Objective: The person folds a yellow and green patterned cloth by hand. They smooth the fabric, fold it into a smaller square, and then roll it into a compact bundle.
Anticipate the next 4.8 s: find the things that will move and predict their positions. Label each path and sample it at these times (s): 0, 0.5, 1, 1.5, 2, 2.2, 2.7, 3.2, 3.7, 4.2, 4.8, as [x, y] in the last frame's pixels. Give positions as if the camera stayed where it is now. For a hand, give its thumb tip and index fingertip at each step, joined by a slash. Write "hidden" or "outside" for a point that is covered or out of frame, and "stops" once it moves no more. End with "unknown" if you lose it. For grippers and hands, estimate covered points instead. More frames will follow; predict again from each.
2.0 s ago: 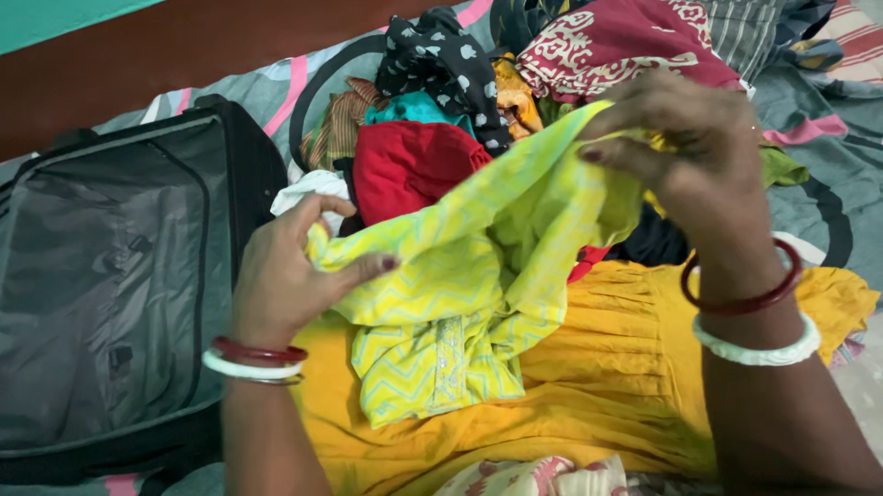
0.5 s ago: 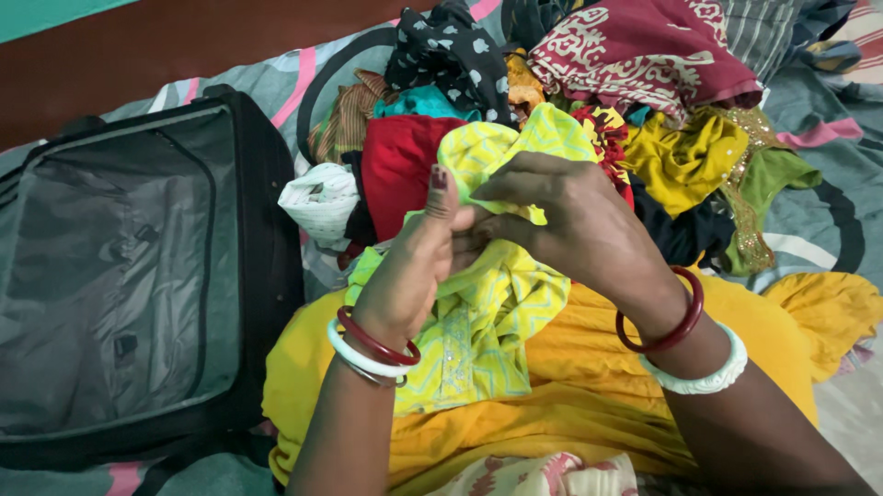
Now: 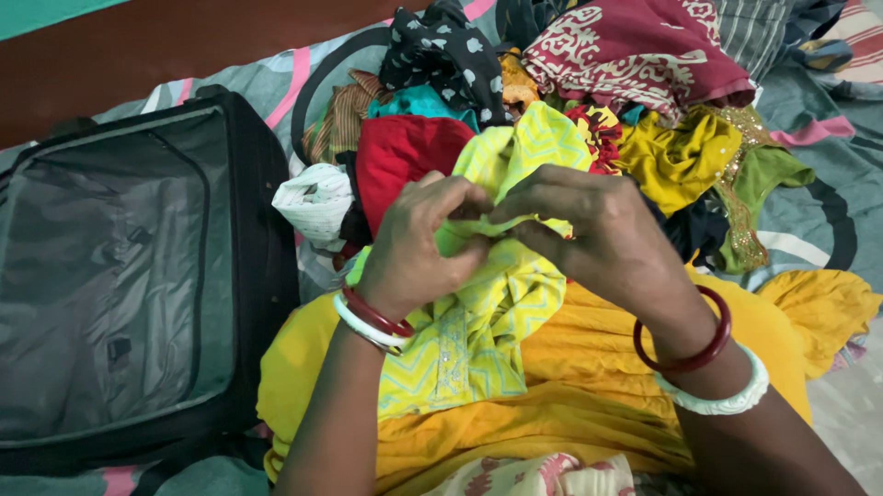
yellow-green zigzag cloth: [486, 282] [504, 270] [554, 227] [593, 193] [568, 155] [530, 149] [503, 156] [537, 190] [529, 219] [505, 238] [483, 260]
left hand: [481, 244]/[481, 216] [507, 245]/[491, 221] [522, 257]/[514, 227] [457, 229]/[465, 201] [294, 140]/[295, 86] [280, 116]/[227, 81] [146, 158]/[144, 122] [331, 199]/[262, 96] [306, 205]/[298, 202] [459, 175]/[442, 155] [454, 187]/[431, 165]
right hand: [519, 234]/[502, 219] [591, 178]/[587, 167] [683, 67]/[710, 55] [785, 73]/[802, 69] [795, 58]/[804, 57] [798, 47]/[804, 46] [803, 30]/[802, 32] [791, 33]/[790, 23] [764, 79]/[762, 81] [535, 160]/[531, 138] [482, 259]/[471, 218]

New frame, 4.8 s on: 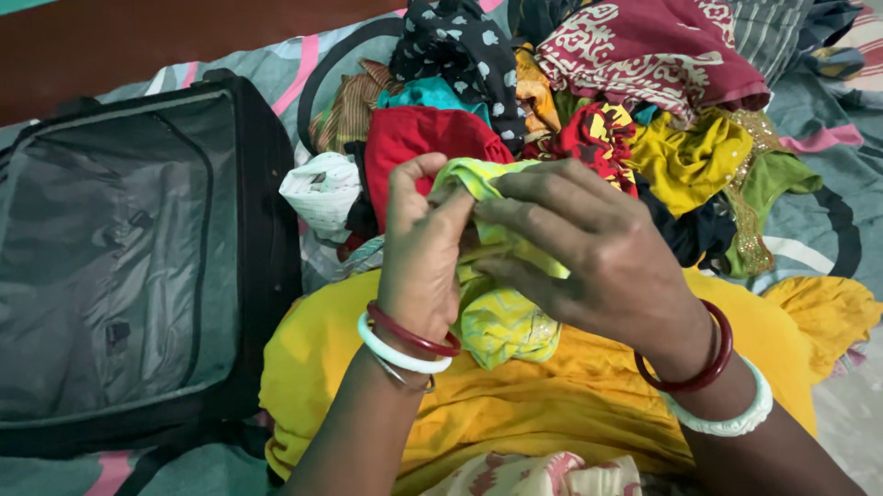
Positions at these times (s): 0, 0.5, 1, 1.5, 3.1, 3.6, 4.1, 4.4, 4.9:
yellow-green zigzag cloth: [497, 255] [494, 263] [530, 230] [547, 211] hidden [550, 114] [528, 171] [505, 170] [472, 192]
left hand: [469, 180]/[444, 157] [469, 182]/[433, 133] [426, 207]/[437, 158] [438, 191]/[465, 173] unknown
right hand: [497, 254]/[490, 211] [530, 245]/[511, 231] [644, 128]/[658, 113] [692, 87]/[718, 81] unknown

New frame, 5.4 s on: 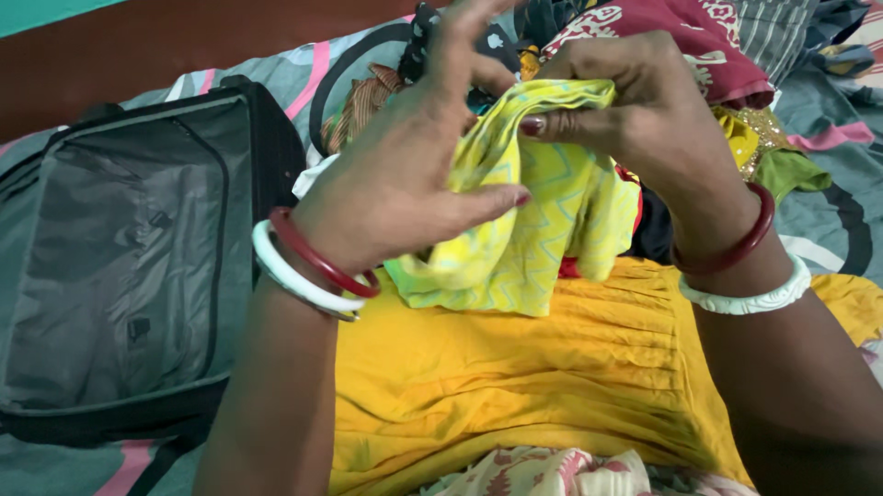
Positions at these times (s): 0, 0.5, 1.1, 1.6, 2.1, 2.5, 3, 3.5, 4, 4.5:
yellow-green zigzag cloth: [524, 214] [536, 207] [483, 196] [474, 196] [509, 179] [496, 205] [495, 196] [507, 211] [493, 224] [506, 238]
left hand: [511, 194]/[483, 9] [514, 192]/[526, 151] [440, 172]/[501, 101] [426, 187]/[490, 121] [463, 153]/[470, 63] [508, 114]/[524, 83] [480, 174]/[421, 31] [444, 227]/[474, 88] [445, 257]/[485, 144] [436, 296]/[507, 210]
right hand: [531, 130]/[537, 113] [532, 116]/[539, 90] [561, 177]/[595, 154] [565, 144]/[580, 136] [634, 78]/[653, 72] [524, 246]/[521, 209] [546, 251]/[533, 191] [604, 235]/[587, 215] [572, 247]/[562, 234] [605, 232]/[589, 204]

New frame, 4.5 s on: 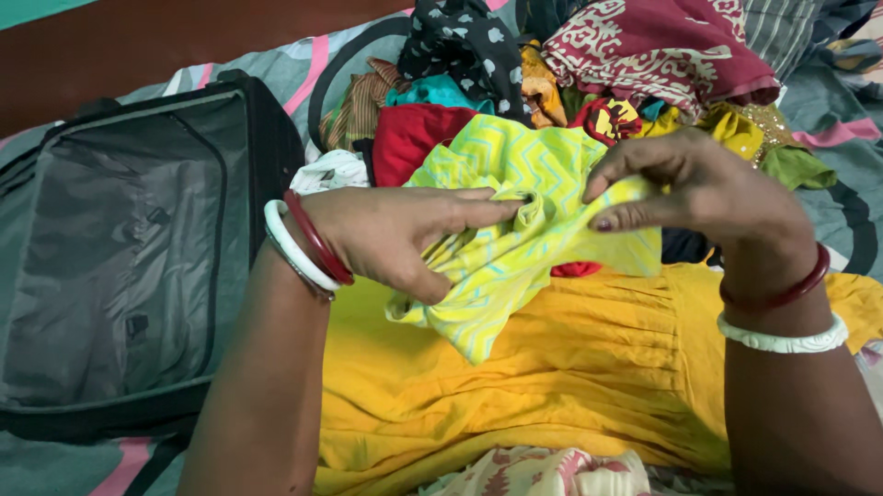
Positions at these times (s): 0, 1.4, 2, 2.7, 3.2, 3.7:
yellow-green zigzag cloth: [510, 234] [502, 198] [496, 190] [527, 204] [511, 205] [502, 195]
left hand: [441, 292]/[512, 207] [487, 179]/[449, 81] [485, 156]/[449, 78] [516, 198]/[515, 111] [481, 179]/[484, 154] [461, 127]/[429, 91]
right hand: [611, 228]/[594, 200] [555, 169]/[570, 138] [492, 237]/[496, 203] [566, 178]/[541, 126] [559, 189]/[564, 64] [532, 139]/[547, 98]

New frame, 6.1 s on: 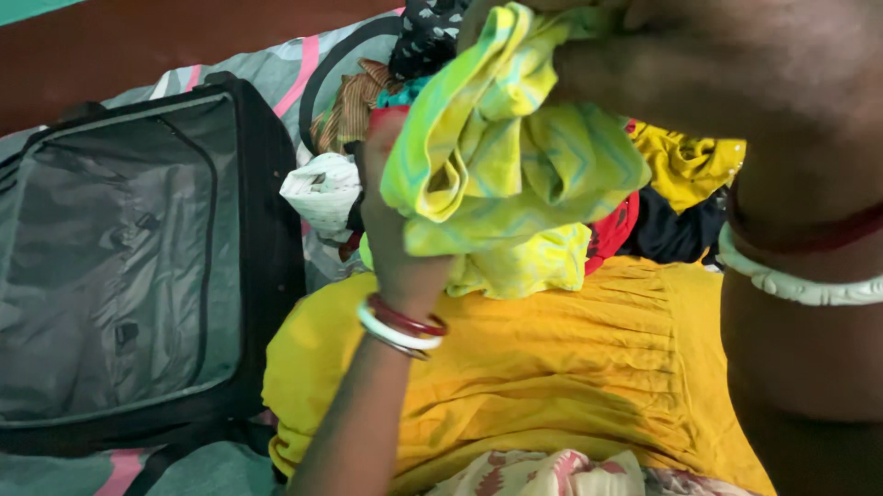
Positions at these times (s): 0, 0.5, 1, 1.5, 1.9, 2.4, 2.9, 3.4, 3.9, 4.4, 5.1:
yellow-green zigzag cloth: [510, 158] [476, 228] [459, 194] [496, 239] [491, 224] [496, 231] [492, 227] [490, 209] [495, 200] [505, 207] [549, 178]
left hand: [493, 194]/[437, 141] [421, 193]/[458, 168] [404, 205]/[426, 164] [486, 247]/[474, 179] [436, 211]/[431, 162] [448, 218]/[441, 172] [454, 214]/[436, 178] [430, 178]/[403, 148] [443, 114]/[423, 122] [407, 111]/[412, 114] [499, 203]/[504, 157]

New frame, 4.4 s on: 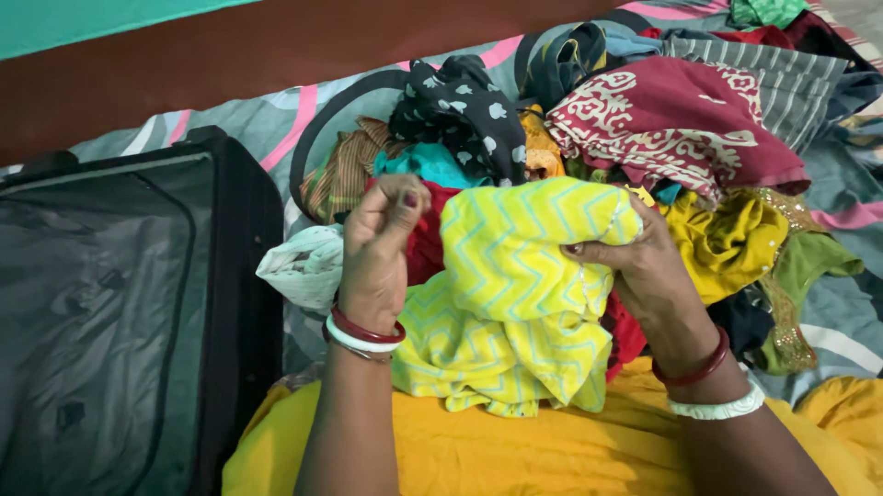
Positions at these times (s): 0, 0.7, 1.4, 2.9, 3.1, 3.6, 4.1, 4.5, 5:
yellow-green zigzag cloth: [517, 289] [584, 301] [514, 298] [573, 259] [572, 259] [579, 308] [581, 299] [574, 306] [570, 294]
left hand: [416, 193]/[421, 192] [530, 344]/[535, 282] [463, 261]/[466, 226] [494, 257]/[504, 208] [498, 258]/[501, 203] [474, 409]/[474, 214] [519, 360]/[533, 257] [464, 266]/[499, 240] [385, 245]/[478, 238]
right hand: [574, 249]/[583, 197] [630, 271]/[676, 200] [551, 317]/[529, 255] [604, 265]/[597, 197] [595, 272]/[591, 204] [659, 255]/[625, 226] [673, 221]/[628, 205] [707, 281]/[623, 282] [647, 261]/[618, 256]

